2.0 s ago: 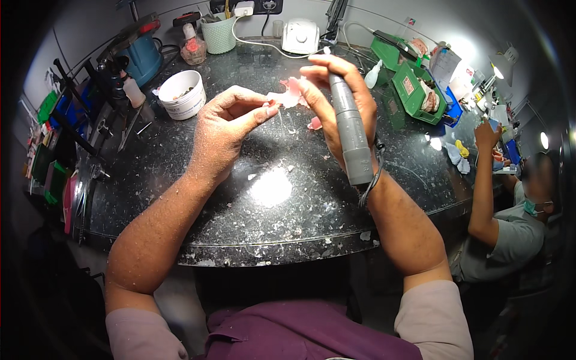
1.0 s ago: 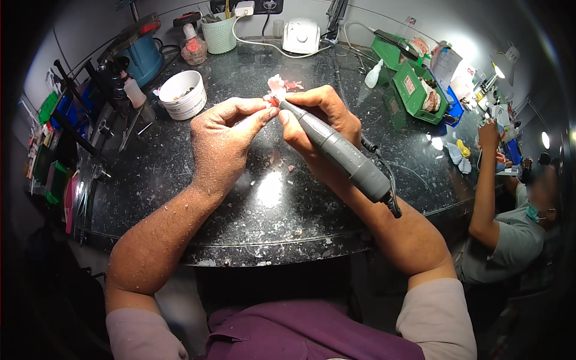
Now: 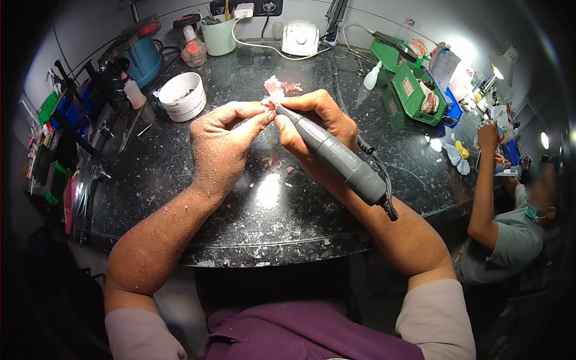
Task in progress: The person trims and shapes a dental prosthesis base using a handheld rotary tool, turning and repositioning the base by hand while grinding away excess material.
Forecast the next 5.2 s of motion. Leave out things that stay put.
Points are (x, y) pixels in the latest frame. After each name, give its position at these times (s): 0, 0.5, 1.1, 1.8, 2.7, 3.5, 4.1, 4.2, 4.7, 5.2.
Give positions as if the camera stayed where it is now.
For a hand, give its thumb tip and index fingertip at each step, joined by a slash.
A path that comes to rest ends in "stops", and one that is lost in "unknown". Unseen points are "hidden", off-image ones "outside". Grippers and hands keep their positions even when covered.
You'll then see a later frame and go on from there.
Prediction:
gray handheld rotary tool: (333, 152) (333, 150) (328, 158) (330, 161) (327, 160) (331, 158) (331, 158) (329, 159) (330, 161) (327, 163)
right hand: (277, 124)/(287, 105) (283, 114)/(293, 91) (282, 118)/(286, 99) (281, 126)/(285, 106) (285, 121)/(287, 102) (283, 120)/(286, 98) (279, 127)/(287, 99) (277, 128)/(286, 100) (277, 128)/(281, 103) (278, 127)/(280, 100)

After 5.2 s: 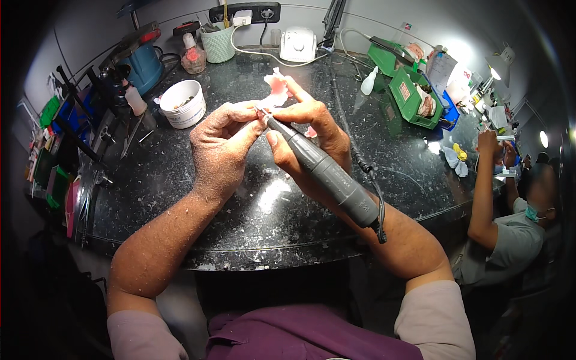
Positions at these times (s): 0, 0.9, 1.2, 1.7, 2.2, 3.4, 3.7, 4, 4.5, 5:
gray handheld rotary tool: (323, 168) (323, 166) (322, 168) (324, 167) (323, 166) (328, 163) (326, 164) (328, 164) (329, 161) (334, 158)
right hand: (275, 134)/(276, 108) (276, 134)/(281, 107) (275, 133)/(281, 108) (273, 139)/(279, 110) (273, 137)/(282, 109) (276, 133)/(281, 108) (274, 134)/(282, 108) (273, 137)/(281, 109) (283, 125)/(287, 102) (281, 127)/(291, 99)

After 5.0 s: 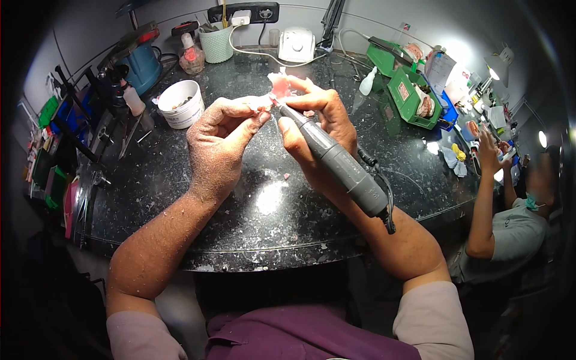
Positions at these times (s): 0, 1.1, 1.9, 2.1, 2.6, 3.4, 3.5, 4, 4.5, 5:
pink denture base: (275, 94) (274, 95) (272, 93) (264, 88) (277, 89) (261, 101) (261, 100) (253, 98) (252, 106) (250, 106)
gray handheld rotary tool: (333, 158) (339, 155) (338, 157) (349, 161) (335, 162) (321, 167) (338, 161) (354, 155) (333, 162) (331, 162)
left hand: (260, 117)/(255, 111) (260, 117)/(253, 110) (258, 115)/(250, 109) (256, 114)/(246, 108) (262, 121)/(264, 105) (252, 101)/(262, 90) (253, 102)/(267, 94) (250, 106)/(265, 93) (254, 110)/(261, 93) (252, 111)/(259, 94)
right hand: (280, 128)/(291, 99) (286, 124)/(292, 98) (277, 136)/(287, 105) (288, 128)/(311, 93) (276, 118)/(309, 91) (277, 126)/(284, 106) (277, 120)/(288, 98) (294, 117)/(287, 89) (271, 133)/(281, 113) (269, 138)/(276, 117)

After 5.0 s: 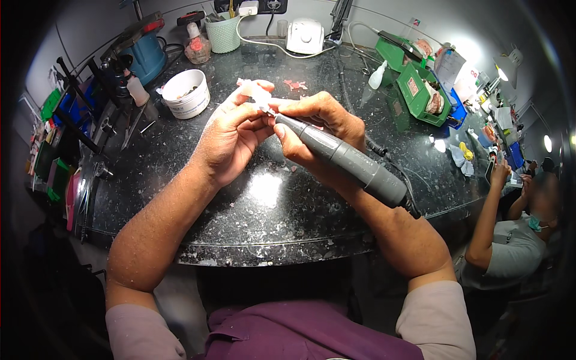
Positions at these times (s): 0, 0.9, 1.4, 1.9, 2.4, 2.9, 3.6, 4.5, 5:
gray handheld rotary tool: (342, 157) (341, 172) (338, 174) (338, 173) (338, 172) (338, 171) (329, 169) (337, 163) (351, 155)
left hand: (261, 101)/(268, 84) (264, 106)/(249, 83) (262, 107)/(250, 87) (262, 108)/(252, 84) (262, 110)/(253, 86) (265, 109)/(253, 88) (267, 104)/(251, 95) (261, 99)/(253, 82) (257, 93)/(262, 75)
right hand: (279, 129)/(286, 108) (286, 132)/(299, 112) stops

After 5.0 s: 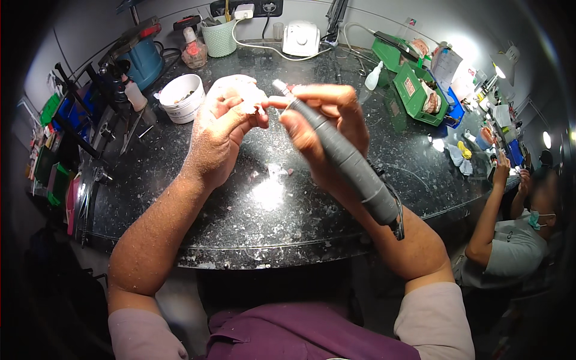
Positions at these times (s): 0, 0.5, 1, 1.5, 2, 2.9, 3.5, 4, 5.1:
pink denture base: (249, 97) (258, 97) (263, 89) (271, 94) (274, 92) (272, 91) (275, 89) (268, 87) (261, 111)
gray handheld rotary tool: (344, 157) (339, 146) (367, 168) (327, 162) (324, 163) (330, 162) (323, 163) (338, 155) (351, 129)
left hand: (250, 97)/(255, 79) (267, 104)/(266, 83) (253, 97)/(252, 91) (258, 103)/(256, 94) (259, 104)/(257, 97) (257, 103)/(256, 93) (258, 102)/(259, 100) (256, 97)/(262, 99) (248, 89)/(252, 105)
right hand: (282, 120)/(299, 93) (280, 112)/(299, 79) (305, 115)/(294, 91) (276, 129)/(284, 108) (272, 133)/(278, 110) (275, 131)/(282, 108) (278, 130)/(285, 109) (287, 120)/(294, 101) (285, 108)/(292, 100)

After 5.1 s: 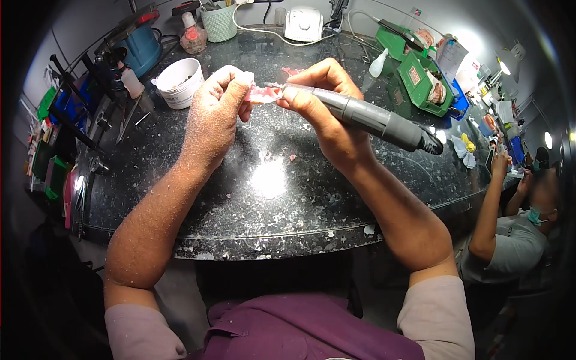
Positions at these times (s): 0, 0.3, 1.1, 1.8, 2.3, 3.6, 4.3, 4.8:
pink denture base: (263, 94) (268, 87) (276, 78) (276, 68) (277, 70) (270, 74) (285, 94) (290, 76)
gray handheld rotary tool: (358, 113) (356, 116) (354, 120) (356, 122) (351, 126) (374, 116) (366, 100) (365, 106)
left hand: (249, 71)/(253, 88) (252, 71)/(257, 87) (265, 79)/(268, 84) (265, 81)/(269, 80) (269, 87)/(269, 85) (260, 83)/(256, 73) (268, 84)/(275, 72) (268, 90)/(267, 78)
right hand: (288, 91)/(296, 83) (289, 89)/(297, 78) (285, 91)/(296, 76) (291, 90)/(302, 74) (287, 95)/(297, 74) (312, 60)/(321, 52) (297, 70)/(305, 55) (309, 67)/(320, 44)

